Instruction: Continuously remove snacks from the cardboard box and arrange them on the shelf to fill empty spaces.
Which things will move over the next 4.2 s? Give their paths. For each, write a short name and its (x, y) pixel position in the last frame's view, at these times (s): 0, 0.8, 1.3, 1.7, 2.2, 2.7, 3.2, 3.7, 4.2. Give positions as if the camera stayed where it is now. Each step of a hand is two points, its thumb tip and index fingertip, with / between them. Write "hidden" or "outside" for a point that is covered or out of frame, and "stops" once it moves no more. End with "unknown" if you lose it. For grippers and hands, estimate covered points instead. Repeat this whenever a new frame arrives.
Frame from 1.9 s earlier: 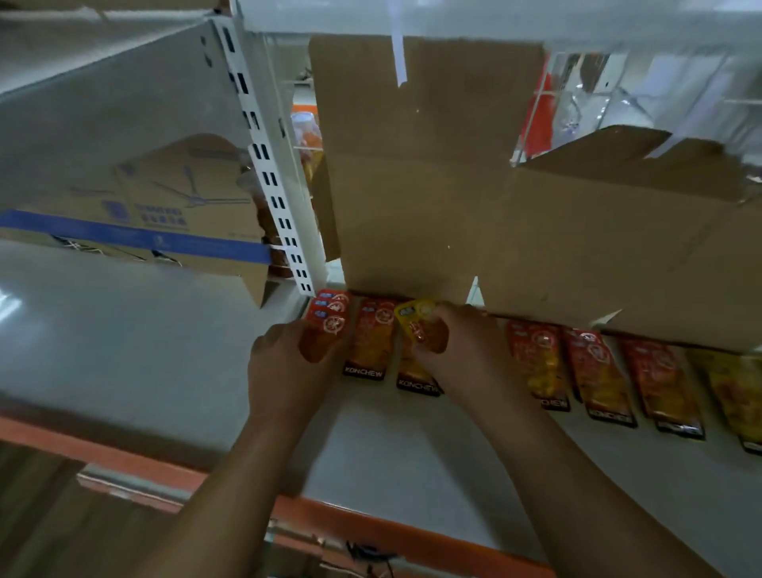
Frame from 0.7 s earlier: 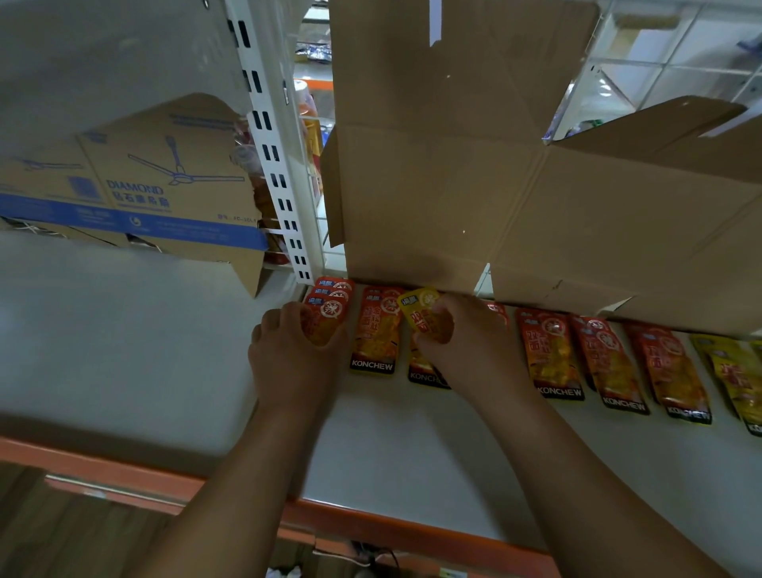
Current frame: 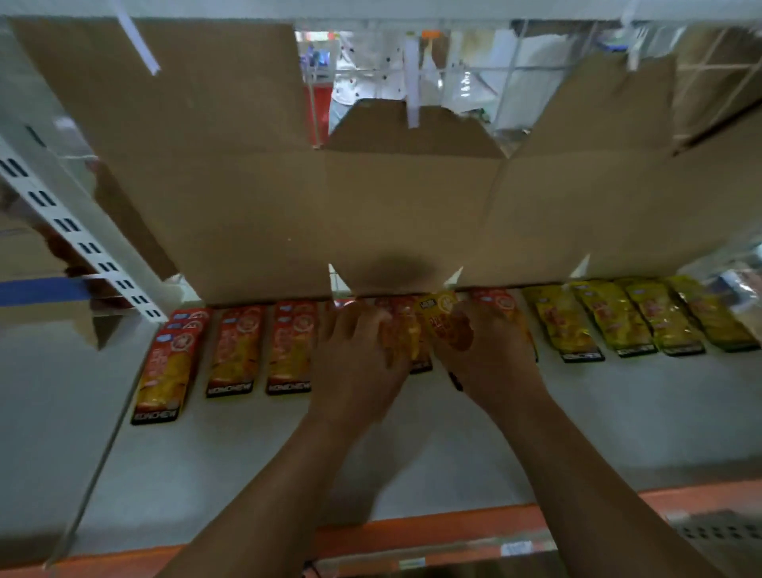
yellow snack packet: (448, 328) (569, 327) (563, 324) (564, 325) (565, 326) (567, 331) (575, 331) stops
left hand: (398, 341)/(383, 322) (559, 371)/(544, 351) (557, 370)/(541, 350) (557, 371)/(541, 349) (556, 370)/(540, 348) (556, 370)/(538, 347) (530, 374)/(512, 337) (324, 403)/(290, 345) unknown
right hand: (431, 336)/(449, 321) (555, 337)/(580, 326) (549, 333)/(576, 321) (549, 339)/(579, 324) (552, 343)/(581, 325) (557, 336)/(589, 321) (544, 342)/(552, 324) (334, 371)/(336, 338) unknown

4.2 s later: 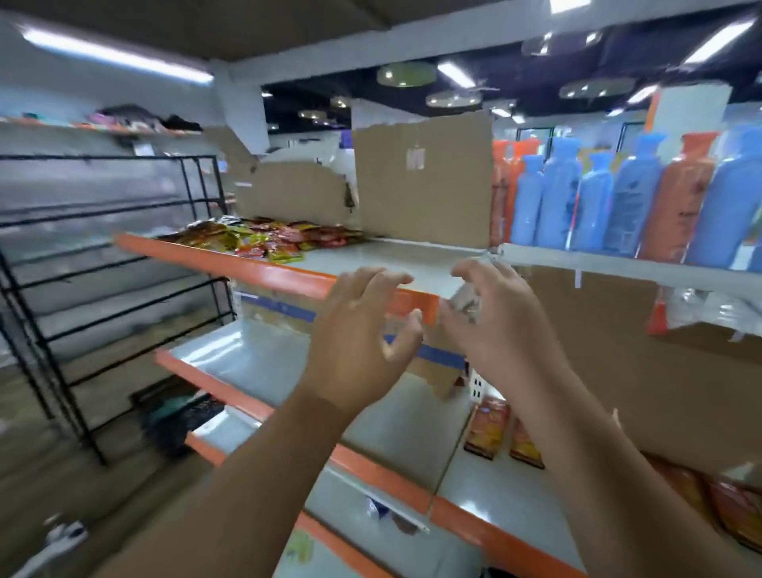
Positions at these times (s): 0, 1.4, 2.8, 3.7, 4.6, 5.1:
red snack packet: hidden (304, 250) (328, 258) (502, 263) (546, 430) (537, 439)
red snack packet: hidden (332, 243) (381, 254) (580, 288) (613, 455) (599, 444)
left hand: (407, 312)/(403, 281) (278, 233)/(287, 241) (326, 251)/(340, 240) (501, 267)/(520, 248) (552, 438)/(542, 432) (559, 436)/(551, 422)
right hand: (440, 300)/(450, 271) (315, 247)/(315, 236) (363, 258)/(387, 251) (554, 294)/(585, 280) (593, 447)/(620, 441) (585, 442)/(600, 442)

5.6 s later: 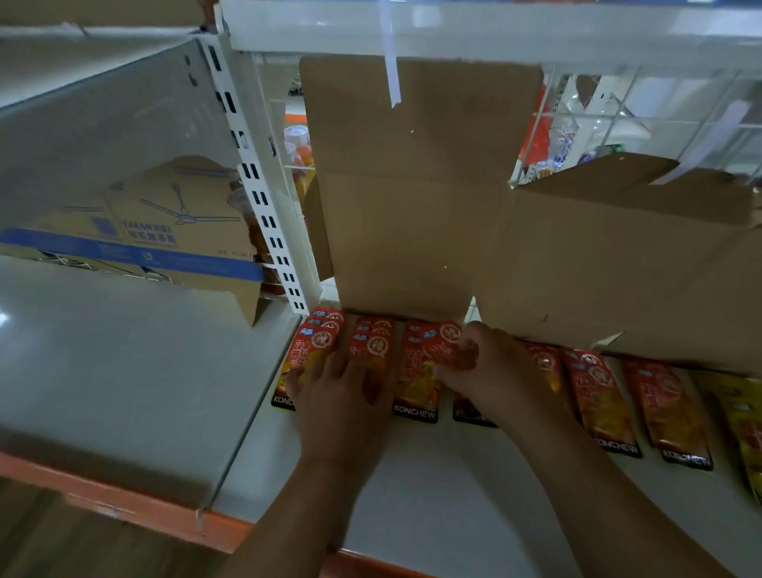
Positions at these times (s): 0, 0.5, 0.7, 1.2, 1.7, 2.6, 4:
red snack packet: (454, 362) (455, 369) (454, 373) (435, 379) (416, 380) (417, 384) outside
left hand: (389, 371)/(372, 377) (391, 370)/(373, 371) (390, 368)/(371, 371) (372, 396)/(364, 373) stops
right hand: (431, 365)/(460, 352) (433, 375)/(464, 366) (433, 378)/(464, 370) (412, 372)/(448, 356) (393, 361)/(433, 344) (395, 372)/(438, 340) unknown

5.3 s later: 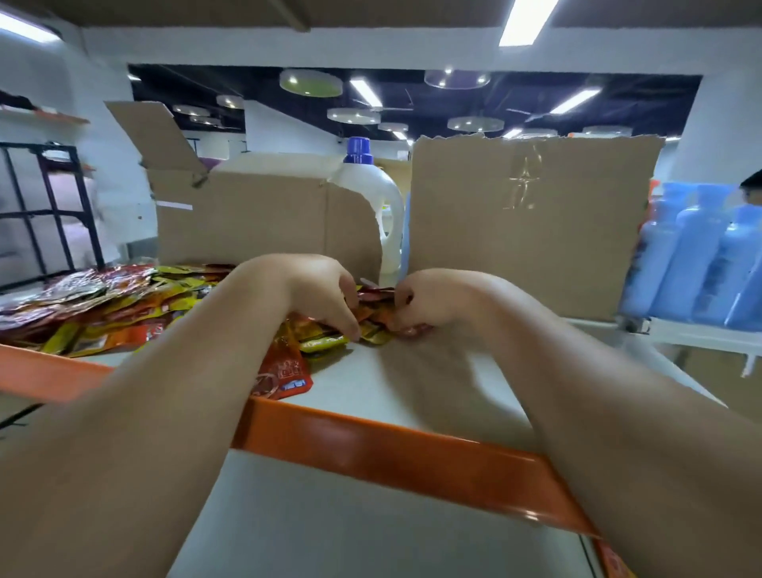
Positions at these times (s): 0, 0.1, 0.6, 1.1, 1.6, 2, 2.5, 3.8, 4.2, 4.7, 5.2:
red snack packet: hidden hidden (332, 317) (382, 334) (363, 354) (359, 356) (361, 354) outside outside outside outside
red snack packet: (388, 318) (381, 318) (415, 301) (458, 339) (470, 359) (486, 363) (493, 356) hidden outside outside outside
left hand: (358, 334)/(357, 308) (352, 335)/(361, 307) (330, 285)/(341, 299) (362, 346)/(393, 312) (359, 327)/(406, 356) (398, 355)/(404, 332) (384, 359)/(406, 324) outside outside outside outside
right hand: (392, 329)/(408, 328) (392, 339)/(402, 332) (446, 287)/(430, 288) (449, 328)/(435, 317) (454, 329)/(444, 341) (440, 348)/(435, 335) (472, 364)/(476, 339) outside outside outside outside

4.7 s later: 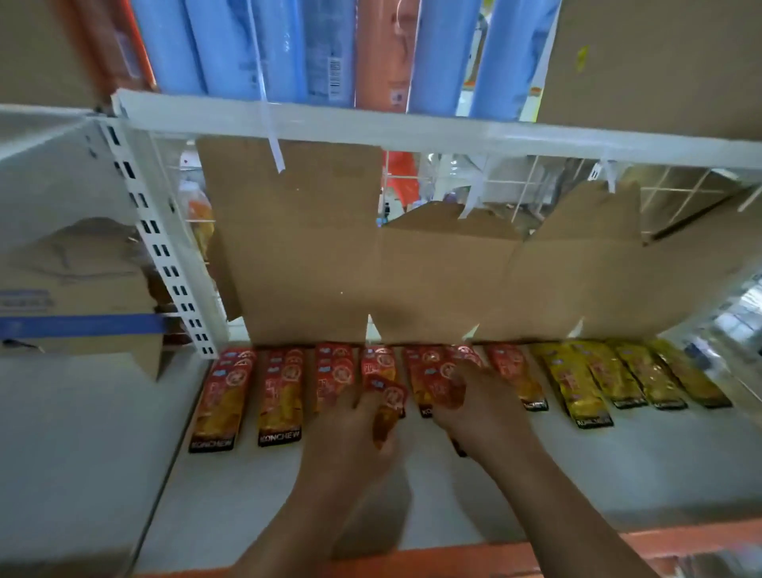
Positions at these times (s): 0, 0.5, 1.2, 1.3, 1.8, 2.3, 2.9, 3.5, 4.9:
red snack packet: (383, 408) (388, 388) (383, 383) (382, 382) (385, 385) (383, 393) stops
red snack packet: (446, 393) (454, 372) (449, 378) (449, 380) (451, 388) (436, 391) (426, 389) (429, 392) outside
left hand: (391, 436)/(384, 408) (417, 388)/(399, 375) (409, 386)/(397, 385) (408, 388)/(394, 386) (410, 392)/(396, 382) (398, 415)/(389, 396) stops
right hand: (437, 405)/(447, 381) (449, 378)/(467, 363) (452, 389)/(469, 369) (448, 390)/(468, 370) (445, 392)/(462, 372) (424, 382)/(441, 366) (407, 391)/(431, 359) (414, 375)/(436, 351) unknown

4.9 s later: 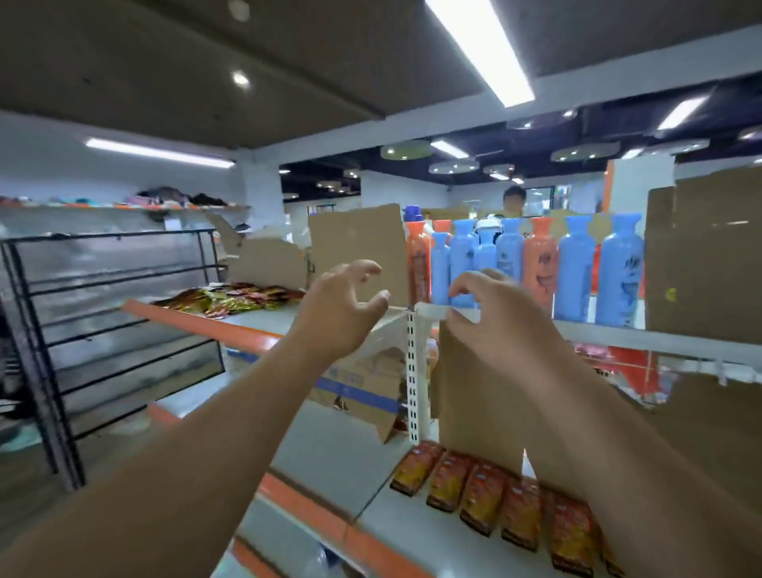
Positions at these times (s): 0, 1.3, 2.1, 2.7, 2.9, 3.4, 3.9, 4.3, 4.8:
red snack packet: hidden hidden (230, 311) (263, 297) (272, 301) (274, 304) (290, 298) (371, 324) (469, 422)
red snack packet: hidden hidden (253, 294) (302, 307) (303, 308) (305, 311) (317, 293) (405, 334) (537, 461)
left hand: (385, 293)/(381, 271) (209, 282)/(213, 280) (213, 314)/(238, 303) (262, 289)/(258, 293) (263, 302)/(268, 299) (267, 308)/(283, 298) (285, 304)/(294, 296) (362, 339)/(379, 316) (463, 447)/(478, 408)
right hand: (448, 311)/(450, 298) (264, 268)/(264, 272) (255, 306)/(268, 300) (303, 303)/(305, 300) (289, 312)/(308, 305) (297, 314)/(313, 307) (314, 301)/(319, 291) (394, 352)/(409, 333) (518, 472)/(542, 456)

